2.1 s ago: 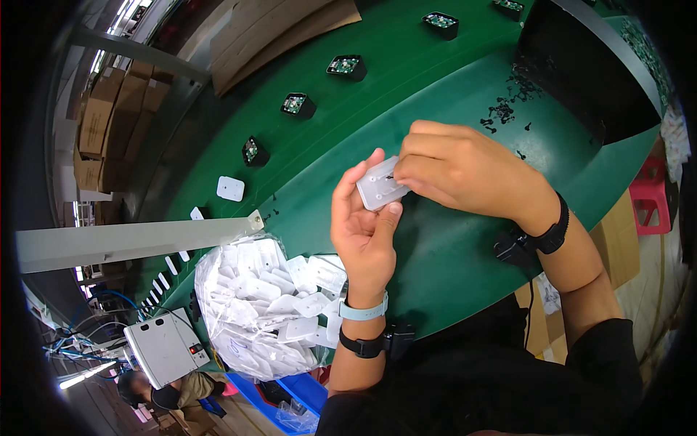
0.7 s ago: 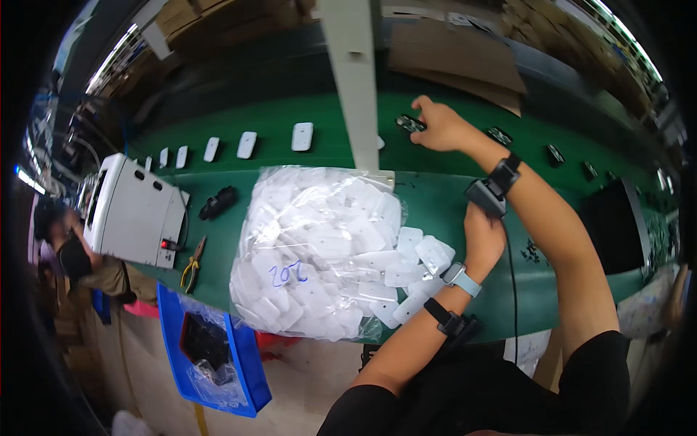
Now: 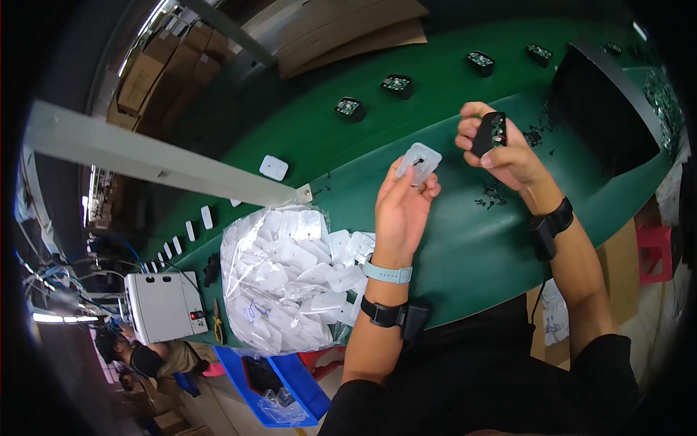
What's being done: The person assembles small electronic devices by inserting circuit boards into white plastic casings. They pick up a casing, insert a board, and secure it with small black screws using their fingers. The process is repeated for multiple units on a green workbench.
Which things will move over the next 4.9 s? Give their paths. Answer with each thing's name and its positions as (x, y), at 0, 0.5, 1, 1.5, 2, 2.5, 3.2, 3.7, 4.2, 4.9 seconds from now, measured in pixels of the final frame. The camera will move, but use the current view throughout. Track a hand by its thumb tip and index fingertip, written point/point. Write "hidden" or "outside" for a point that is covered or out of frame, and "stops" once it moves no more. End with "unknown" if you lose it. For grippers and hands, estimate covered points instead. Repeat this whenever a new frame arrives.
white plastic cover: (418, 163) (409, 158) (421, 161) (418, 161) (423, 162) (426, 159) (441, 162) (405, 110) (385, 114) (385, 114)
black casing with circuit board: (490, 135) (452, 150) (437, 159) (438, 158) (434, 166) (441, 168) (454, 170) (418, 109) hidden hidden
white plastic cover: hidden hidden hidden hidden (367, 246) (367, 246) (367, 246) (367, 246) (370, 247) (428, 173)
left hand: (402, 165)/(416, 156) (390, 165)/(403, 147) (413, 171)/(409, 149) (402, 168)/(411, 149) (412, 172)/(418, 154) (423, 178)/(423, 158) (445, 183)/(432, 161) (440, 200)/(410, 165) (375, 258)/(359, 245) (428, 176)/(414, 152)
right hand: (486, 164)/(465, 117) (469, 129)/(436, 122) (442, 167)/(438, 136) (461, 167)/(445, 160) (458, 177)/(442, 175) (448, 192)/(447, 163) (444, 175)/(437, 141) (410, 112)/(403, 97) (453, 137)/(450, 136) (492, 205)/(493, 202)

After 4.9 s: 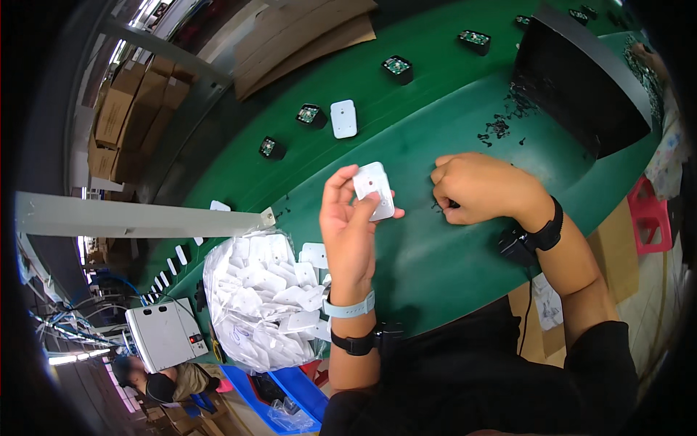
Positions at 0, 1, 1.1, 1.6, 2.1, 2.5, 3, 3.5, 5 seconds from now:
white plastic cover: (374, 191) (409, 186) (408, 186) (408, 197) (324, 204) (317, 195) (361, 181) (367, 183) (373, 186)
black casing with circuit board: (311, 116) (311, 116) (311, 116) (311, 116) (292, 130) (308, 129) (397, 181) (394, 199) (394, 199)
small black plastic pin: hidden (418, 183) (418, 182) (376, 188) (329, 196) (319, 189) (368, 185) (375, 188) (378, 191)
left hand: (373, 193)/(358, 168) (413, 202)/(404, 178) (413, 202)/(404, 178) (416, 197)/(415, 187) (329, 204)/(321, 201) (320, 195)/(321, 182) (353, 187)/(365, 163) (370, 189)/(378, 173) (375, 190)/(390, 184)
right hand: (456, 210)/(457, 206) (428, 185)/(431, 176) (427, 185)/(429, 173) (422, 198)/(411, 171) (314, 136)/(306, 116) (328, 122)/(315, 107) (416, 171)/(407, 162) (409, 192)/(400, 174) (389, 192)/(391, 187)

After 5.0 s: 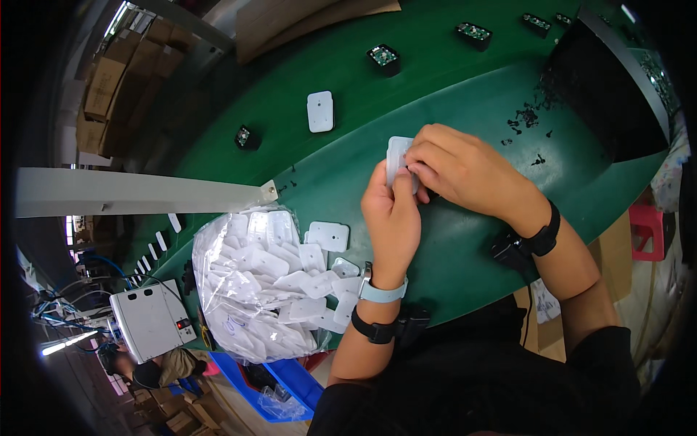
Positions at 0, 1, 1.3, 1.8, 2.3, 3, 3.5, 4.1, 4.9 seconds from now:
white plastic cover: (401, 161) (407, 163) (408, 162) (411, 168) (413, 167) (421, 173) (421, 175) (374, 162) (391, 152)
black casing with circuit board: (444, 177) (444, 177) (444, 177) (444, 177) (444, 177) (444, 177) (436, 182) (428, 187) (443, 145)
small black plastic pin: (407, 167) (412, 173) (413, 173) (420, 170) (417, 167) (423, 170) (421, 173) (374, 153) (390, 146)
left hand: (402, 166)/(418, 161) (409, 174)/(417, 156) (412, 177)/(419, 156) (410, 181)/(413, 155) (412, 177)/(416, 154) (421, 177)/(421, 153) (416, 179)/(418, 159) (375, 159)/(382, 143) (373, 160)/(391, 132)
right hand: (420, 170)/(423, 164) (429, 174)/(427, 166) (431, 176)/(431, 168) (435, 168)/(436, 162) (432, 167)/(433, 152) (434, 166)/(424, 145) (433, 174)/(420, 149) (449, 199)/(432, 176) (447, 143)/(440, 116)

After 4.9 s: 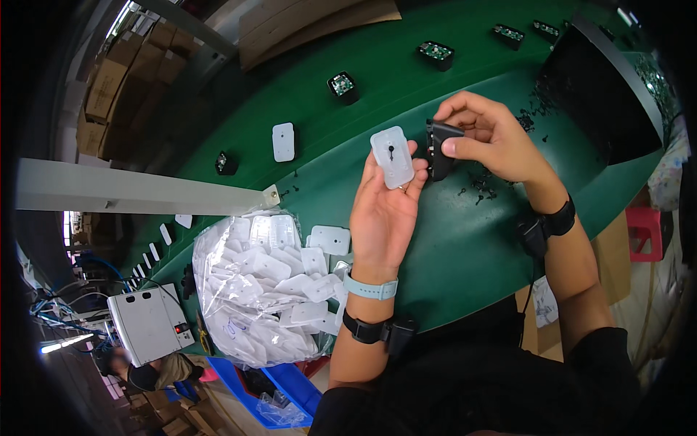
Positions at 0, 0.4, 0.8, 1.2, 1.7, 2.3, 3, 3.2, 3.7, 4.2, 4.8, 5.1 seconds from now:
white plastic cover: (392, 157) (415, 158) (414, 155) (405, 161) (367, 98) (353, 107) stops
black casing with circuit board: (442, 149) (435, 155) (429, 156) (424, 158) (381, 88) hidden hidden hidden hidden hidden hidden hidden
white plastic cover: (330, 240) (330, 240) (330, 240) (330, 240) (330, 240) (335, 214) (385, 185) (385, 186) (387, 202) (291, 197) (380, 185) (424, 186)
small black plastic pin: (391, 152) (416, 151) hidden hidden hidden hidden hidden hidden hidden hidden hidden hidden
left hand: (374, 165)/(391, 138) (413, 171)/(411, 141) (420, 178)/(412, 148) (423, 176)/(400, 149) (387, 221)/(366, 210) (355, 220)/(329, 203) (396, 176)/(397, 169) (398, 181)/(400, 168) (426, 200)/(414, 188) (308, 197)/(296, 199) (408, 187)/(383, 174) (445, 190)/(423, 164)
right hand: (446, 149)/(439, 123) (438, 155)/(431, 130) (435, 164)/(423, 137) (419, 165)/(409, 139) (380, 90)/(371, 78) (479, 182)/(477, 178) (458, 182)/(458, 177) (441, 187)/(435, 179) (441, 204)/(440, 184) (499, 184)/(491, 183) (474, 196)/(475, 194) (473, 194)/(468, 187)

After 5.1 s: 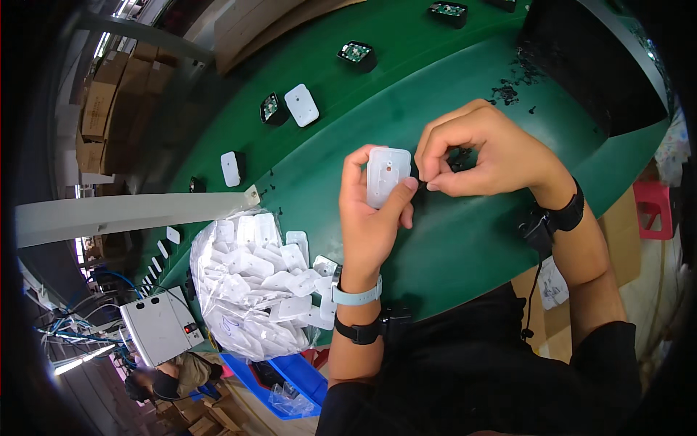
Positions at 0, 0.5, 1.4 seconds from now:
small black plastic pin: (423, 182) (415, 182) (406, 174)
left hand: (412, 179)/(387, 152) (420, 190)/(403, 162) (406, 180)/(404, 162)
right hand: (439, 182)/(431, 175) (433, 173)/(427, 172) (420, 178)/(424, 173)

